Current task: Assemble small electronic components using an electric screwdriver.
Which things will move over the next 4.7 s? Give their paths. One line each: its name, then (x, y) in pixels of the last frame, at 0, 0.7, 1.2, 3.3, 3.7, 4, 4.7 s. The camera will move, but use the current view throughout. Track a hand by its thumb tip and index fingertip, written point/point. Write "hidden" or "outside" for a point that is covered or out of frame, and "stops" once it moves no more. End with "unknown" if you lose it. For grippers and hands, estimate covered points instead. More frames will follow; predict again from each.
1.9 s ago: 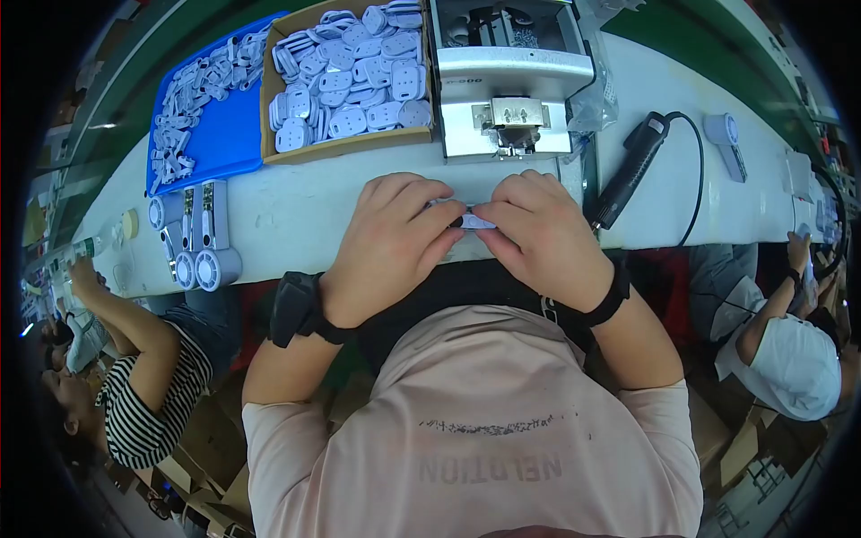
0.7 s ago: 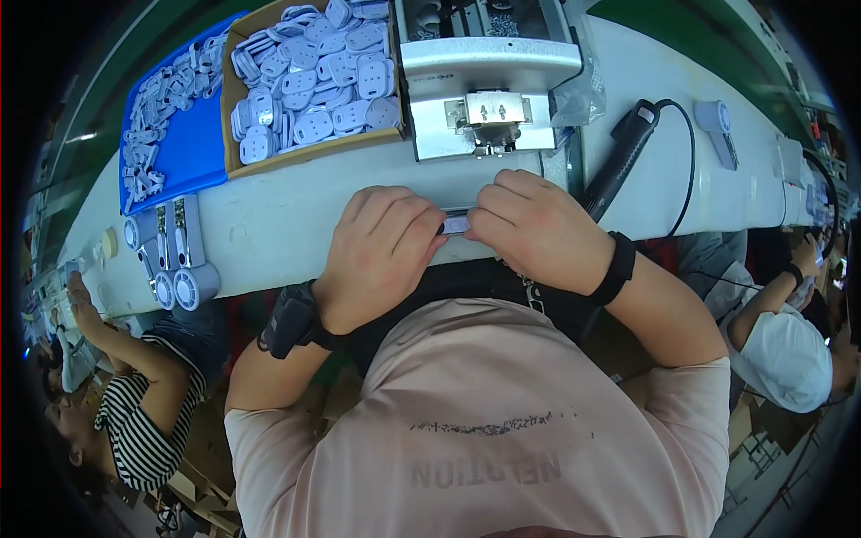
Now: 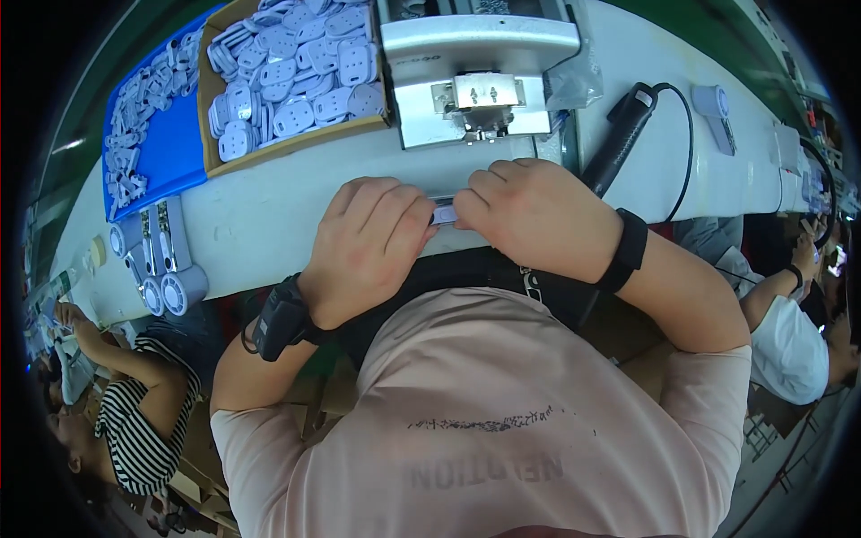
lavender handheld fan: (441, 211) (446, 213) (448, 238) (126, 280) stops
lavender handheld fan: (716, 116) (716, 116) (716, 116) (714, 129) (721, 180) (518, 217) (499, 166)
left hand: (425, 231)/(430, 204) (425, 227)/(431, 209) (431, 252)/(435, 213) (111, 253)/(99, 235) (283, 71)/(276, 37) (289, 64)/(290, 32) (274, 87)/(269, 57)
right hand: (478, 223)/(493, 211) (459, 212)/(468, 186) (468, 244)/(458, 211) (727, 155)/(741, 154) (740, 206)/(774, 180) (530, 233)/(553, 162) (520, 171)/(538, 117)

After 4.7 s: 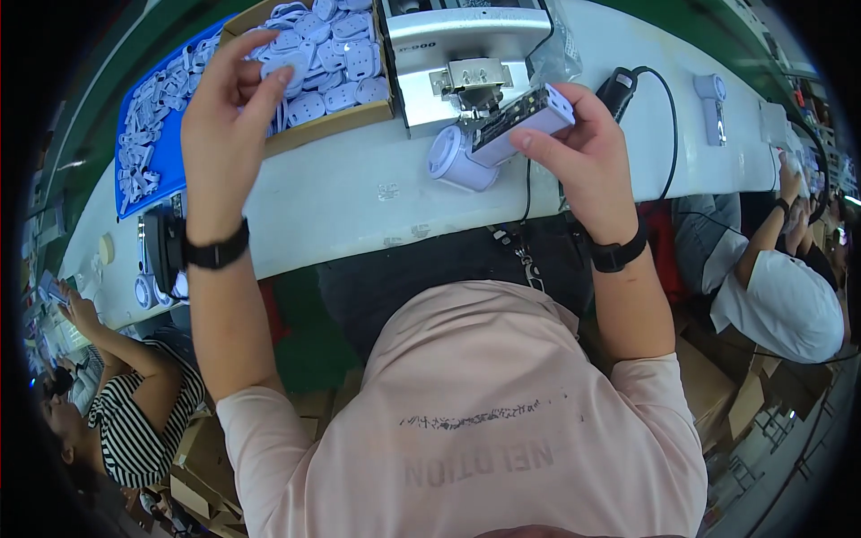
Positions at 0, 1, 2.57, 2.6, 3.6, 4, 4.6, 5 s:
lavender handheld fan: (495, 139) (571, 149) (365, 222) (360, 225) (358, 230) (387, 214) (360, 217) (366, 217)
black electric screwdriver: (608, 102) (596, 129) (688, 124) (718, 138) (751, 173) (729, 229) (588, 20) (774, 259)
lavender plastic end cap: (282, 70) (502, 203) (478, 197) (477, 196) (484, 197) (497, 207) (480, 208) (485, 203)
left hand: (291, 81)/(286, 56) (486, 231)/(501, 183) (478, 221)/(473, 175) (478, 221)/(473, 175) (484, 221)/(483, 184) (493, 227)/(489, 179) (483, 236)/(472, 182) (488, 229)/(487, 182)
right hand: (515, 145)/(527, 98) (603, 123)/(618, 128) (636, 94)/(678, 17) (683, 105)/(718, 16) unknown

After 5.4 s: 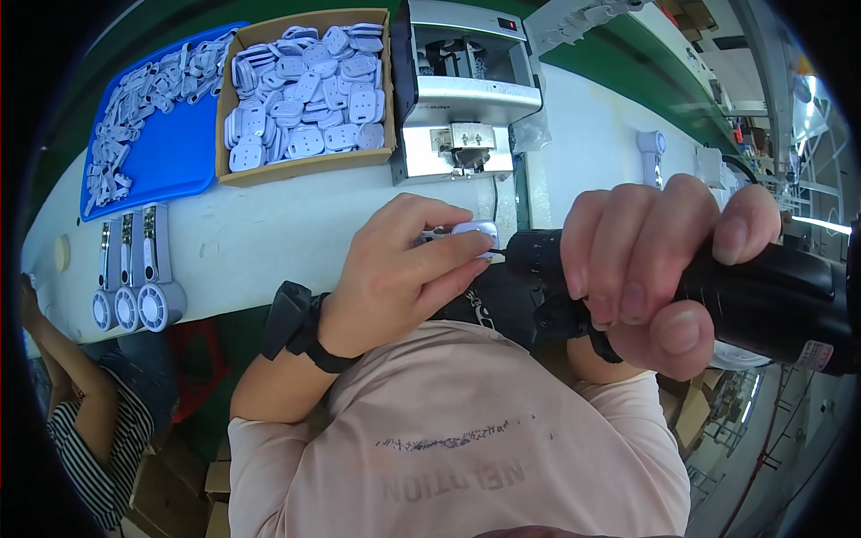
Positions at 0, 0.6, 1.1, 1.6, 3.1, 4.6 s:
lavender handheld fan: (444, 237) (461, 244) (422, 235) (378, 248) (384, 251) (398, 252)
black electric screwdriver: (693, 285) (703, 261) (597, 173) (561, 175) stops
lavender plastic end cap: (475, 238) (487, 240) (447, 223) hidden hidden hidden
lavender cover strip with round button: hidden hidden hidden hidden (417, 248) (488, 212)
left hand: (475, 266)/(487, 244) (477, 256)/(487, 209) (445, 252)/(453, 193) (441, 252)/(463, 226) (369, 284)/(366, 230) (382, 269)/(388, 232)
right hand: (678, 354)/(744, 237) (737, 301)/(764, 217) (611, 141)/(601, 138) (571, 152)/(576, 155) (437, 260)/(432, 238) (548, 190)/(544, 165)

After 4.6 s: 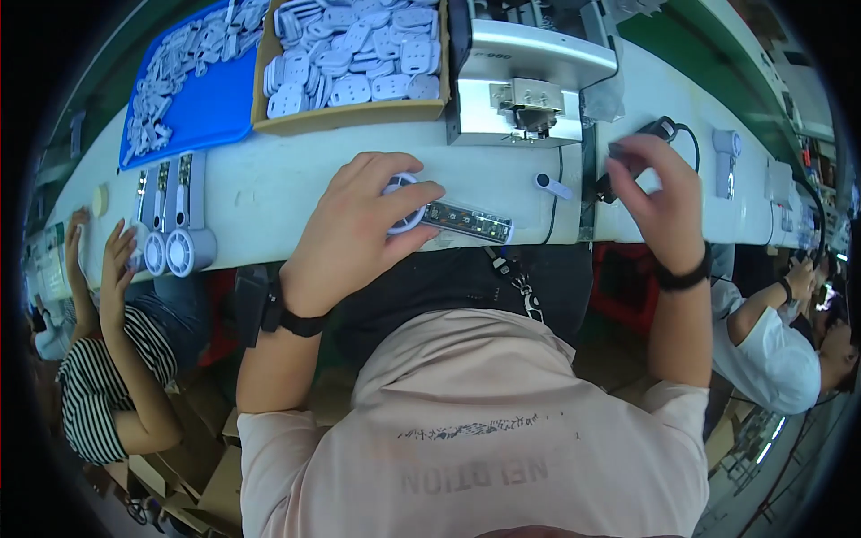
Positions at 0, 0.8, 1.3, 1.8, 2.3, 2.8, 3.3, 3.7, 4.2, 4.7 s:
lavender handheld fan: (444, 215) (435, 204) (440, 206) (425, 200) (421, 203) (418, 204) (446, 211) stops
small clear-handled screwdriver: (615, 152) (453, 195) (447, 183) (415, 185) (401, 175) (391, 166) (659, 132) (617, 133) stops
lavender cover strip with round button: (553, 186) (553, 186) (553, 186) (553, 186) (553, 186) (553, 186) (553, 186) (553, 186) (476, 218) (466, 215)
left hand: (425, 232)/(435, 193) (436, 226)/(442, 193) (438, 225)/(440, 191) (434, 223)/(437, 190) (436, 226)/(442, 188) (434, 226)/(440, 187) (431, 228)/(442, 190) (424, 235)/(446, 186) (438, 236)/(448, 196) (448, 232)/(454, 202)
right hand: (618, 170)/(616, 140) (449, 209)/(421, 173) (440, 204)/(408, 173) (419, 199)/(377, 173) (407, 195)/(365, 165) (405, 191)/(366, 165) (656, 128)/(665, 102) (610, 160)/(625, 133) (502, 231)/(497, 211) (484, 231)/(477, 210)

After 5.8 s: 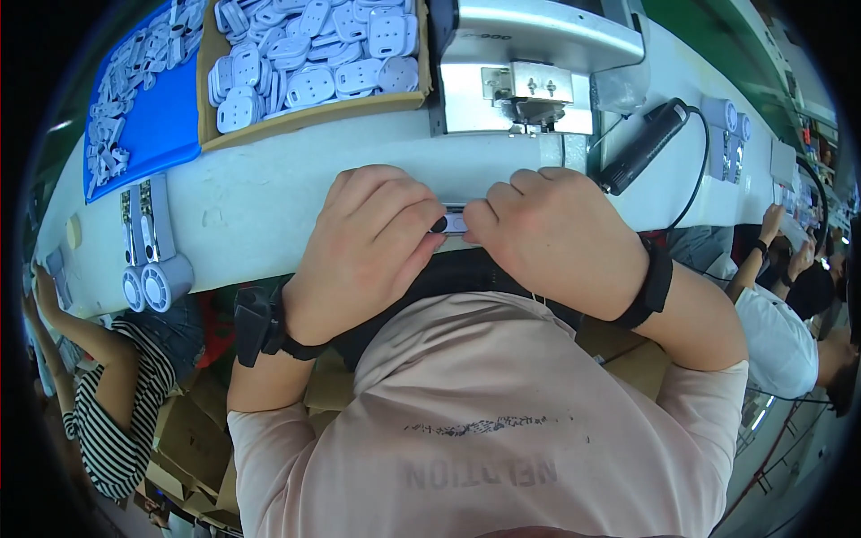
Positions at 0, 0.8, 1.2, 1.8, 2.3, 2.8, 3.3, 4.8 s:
lavender handheld fan: (448, 221) (451, 244) (450, 241) (455, 244) (451, 247) (445, 234) (336, 204) (110, 272)
lavender handheld fan: (718, 133) (718, 133) (718, 133) (718, 133) (718, 133) (718, 133) (718, 133) (708, 119)
lavender cover strip with round button: (452, 223) (455, 256) (452, 256) hidden hidden (449, 246) (322, 210) hidden
left hand: (431, 243)/(440, 214) (430, 266)/(442, 223) (428, 266)/(433, 224) (433, 270)/(439, 228) (429, 271)/(440, 228) (431, 258)/(454, 210) (345, 235)/(320, 194) (304, 243)/(288, 214)
right hand: (495, 239)/(513, 229) (474, 261)/(469, 221) (469, 260)/(460, 221) (468, 261)/(455, 221) (468, 264)/(457, 226) (470, 241)/(464, 188) (492, 192)/(484, 146) (703, 147)/(713, 144)

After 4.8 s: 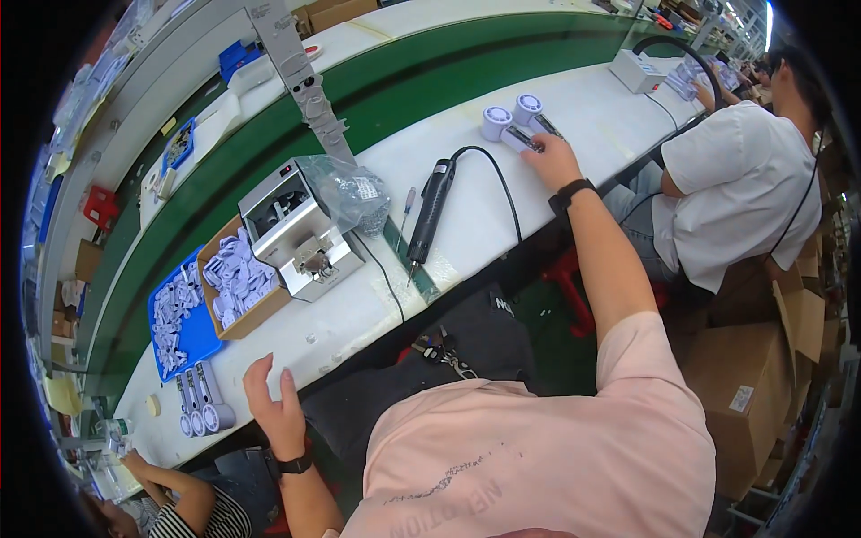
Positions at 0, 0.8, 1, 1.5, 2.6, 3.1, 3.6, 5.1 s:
lavender handheld fan: (511, 132) (361, 337) (333, 329) (330, 324) (336, 324) (338, 320) (326, 323) (304, 336)
black electric screwdriver: (429, 211) (429, 211) (429, 211) (429, 211) (429, 211) (429, 211) (466, 209) (244, 273)
left hand: (275, 376)/(262, 362) (375, 357)/(353, 328) (355, 344)/(331, 317) (242, 281)/(234, 268) (336, 343)/(321, 319) (335, 342)/(326, 318) (343, 351)/(327, 331) (340, 335)/(320, 308)
right hand: (529, 153)/(539, 140) (359, 339)/(338, 304) (344, 335)/(323, 304) (350, 333)/(331, 306) (344, 339)/(322, 308) (424, 216)/(432, 213) (423, 223)/(434, 196) (237, 300)/(203, 226)

